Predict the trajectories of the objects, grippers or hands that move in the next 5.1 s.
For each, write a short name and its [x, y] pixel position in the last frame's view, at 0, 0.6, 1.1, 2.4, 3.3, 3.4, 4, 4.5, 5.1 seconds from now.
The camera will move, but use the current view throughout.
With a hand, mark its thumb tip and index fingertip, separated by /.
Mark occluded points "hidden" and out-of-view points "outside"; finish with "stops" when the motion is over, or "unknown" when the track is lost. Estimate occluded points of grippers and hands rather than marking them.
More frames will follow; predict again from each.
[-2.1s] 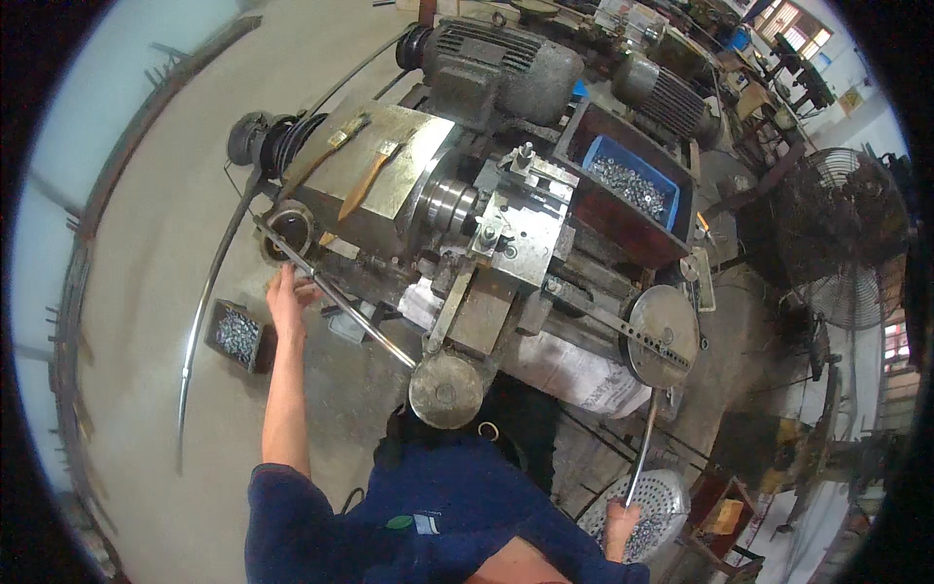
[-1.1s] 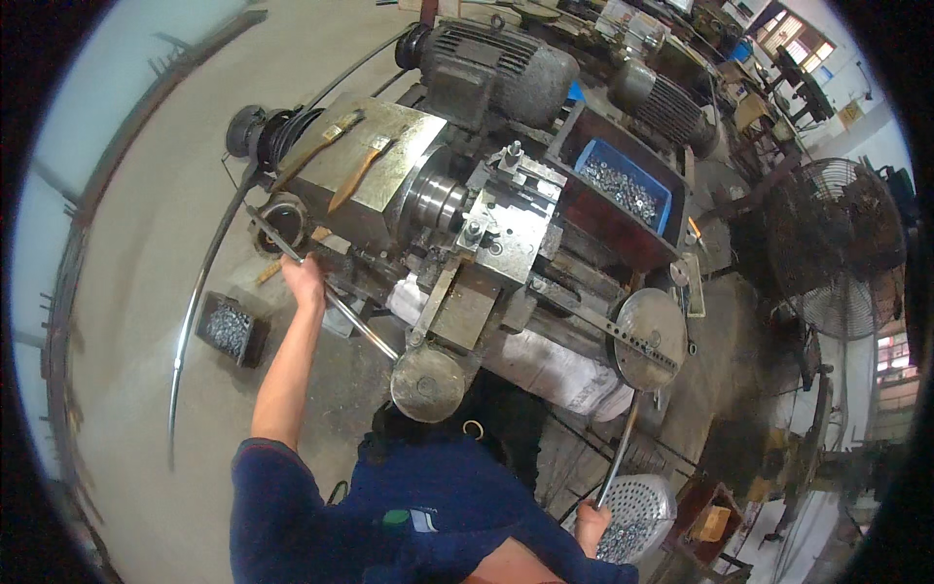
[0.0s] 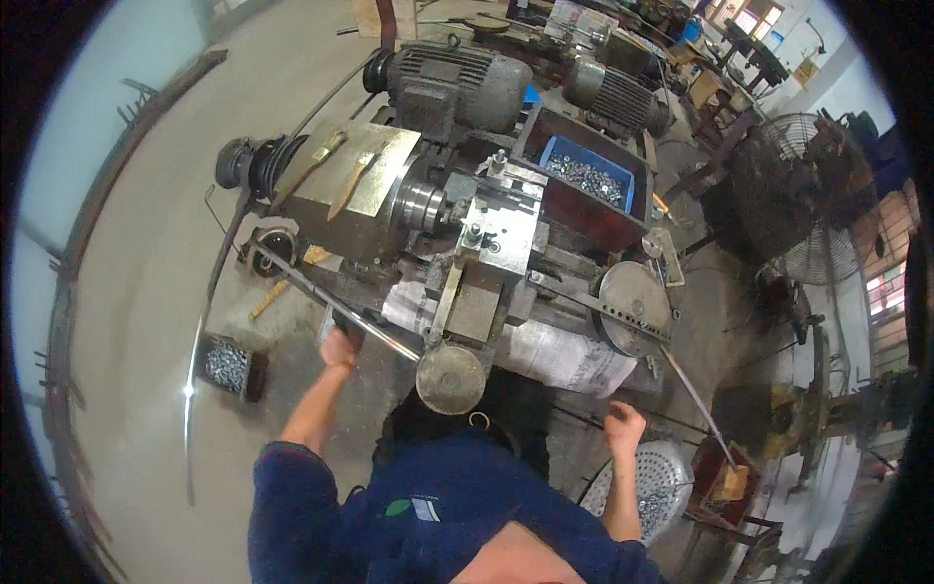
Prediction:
long bent steel clamping lever: [200, 324] [200, 324] [194, 332] [238, 333] stops
left hand: [346, 333]/[336, 335] [236, 311]/[230, 293] [197, 347]/[191, 348] [322, 309]/[311, 280] [474, 338]/[487, 313] [474, 337]/[488, 313] [480, 335]/[492, 308] [484, 337]/[499, 313] [491, 345]/[500, 314]
right hand: [611, 416]/[615, 404] [551, 254]/[540, 229] [474, 227]/[471, 209] [456, 307]/[448, 285] [497, 390]/[478, 357] [498, 390]/[479, 356] [505, 384]/[486, 353] [507, 387]/[489, 353] [504, 392]/[489, 358]

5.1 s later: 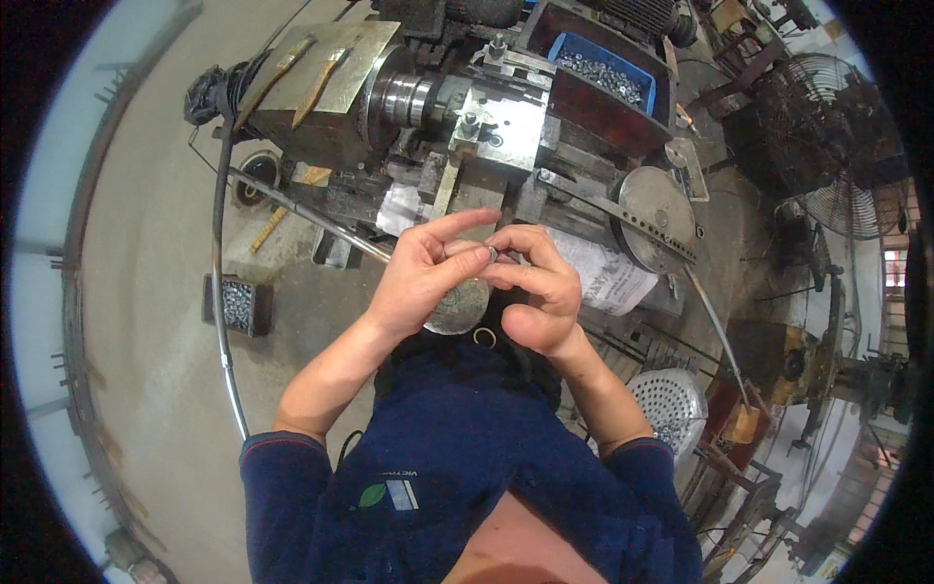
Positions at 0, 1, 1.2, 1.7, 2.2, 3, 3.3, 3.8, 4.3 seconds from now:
small shiny metal nut: [492, 254] [493, 252] [495, 255] [498, 254] [499, 255] [487, 262] [483, 262] [485, 265] [514, 256]
left hand: [487, 254]/[497, 216] [480, 246]/[501, 222] [482, 249]/[501, 220] [486, 250]/[503, 220] [489, 251]/[505, 225] [479, 262]/[499, 230] [471, 263]/[494, 229] [438, 203]/[449, 160] [440, 158]/[459, 112]
right hand: [505, 310]/[484, 270] [518, 314]/[491, 268] [517, 319]/[490, 269] [519, 316]/[494, 271] [517, 319]/[495, 270] [499, 325]/[485, 275] [493, 319]/[480, 274] [498, 317]/[488, 276] [524, 308]/[510, 271]

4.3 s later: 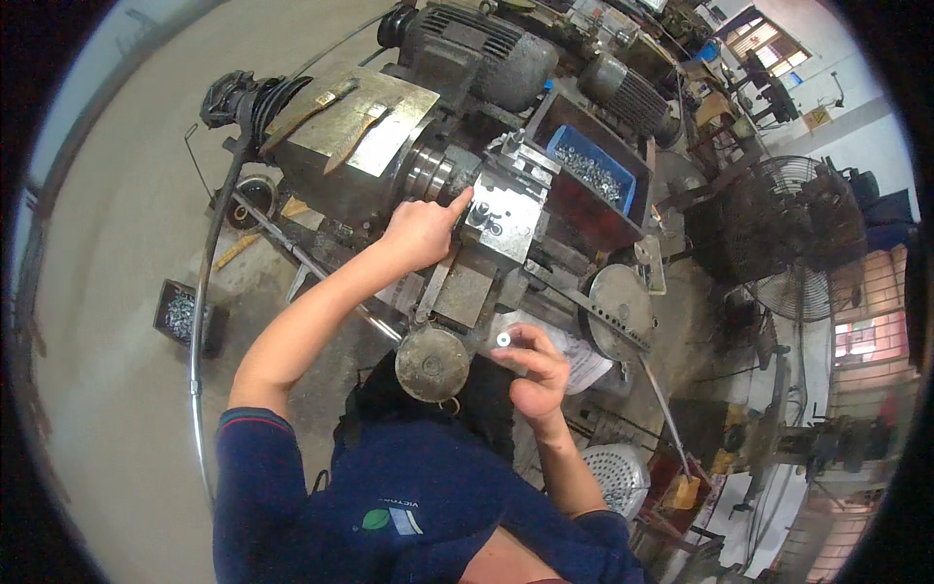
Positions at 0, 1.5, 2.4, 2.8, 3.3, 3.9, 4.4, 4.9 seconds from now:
small shiny metal nut: [504, 340] [484, 335] [489, 349] [488, 340] [464, 328] hidden hidden hidden
left hand: [439, 232]/[464, 192] [473, 325]/[486, 346] [472, 336]/[490, 358] [471, 329]/[489, 352] [463, 329]/[443, 335] [301, 287]/[297, 248] [212, 347]/[194, 322] [210, 346]/[194, 321]
right hand: [510, 387]/[496, 352] [490, 370]/[491, 349] [491, 390]/[490, 362] [487, 380]/[487, 351] [476, 374]/[464, 342] [471, 263]/[459, 244] [460, 202]/[454, 189] [458, 201]/[454, 191]

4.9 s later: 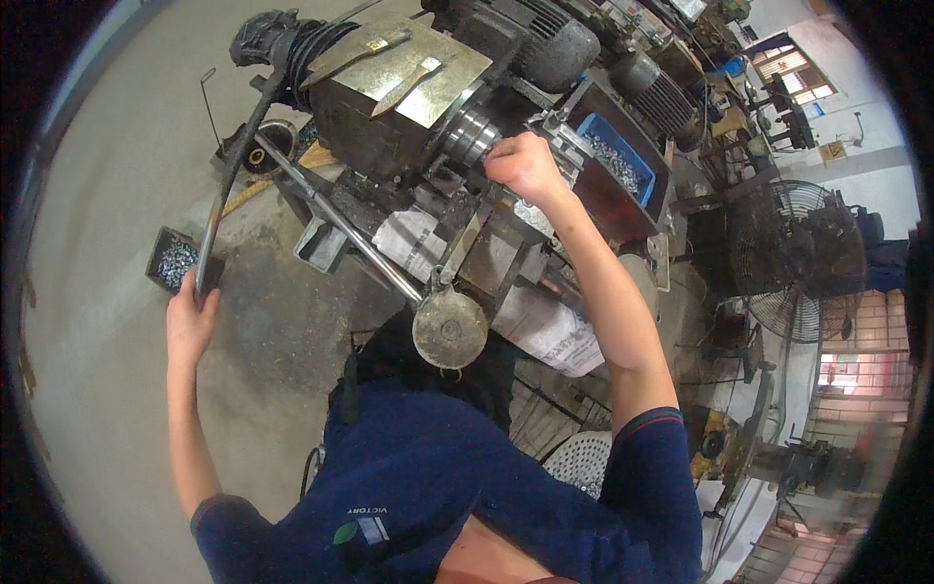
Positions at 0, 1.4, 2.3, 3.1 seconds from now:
long bent steel clamping lever: [207, 241] [145, 199] stops
steel cross-feed lever with round hub: [337, 219] [337, 219] [323, 220] [319, 249]
steel carriage lever with disc hub: hidden [663, 425] [619, 405] [610, 417]
left hand: [211, 292]/[197, 265] [292, 206]/[290, 209] [336, 191]/[339, 182] [315, 210]/[309, 202]
right hand: [493, 169]/[489, 159] [643, 373]/[663, 356] [599, 449]/[605, 446] [597, 453]/[597, 454]

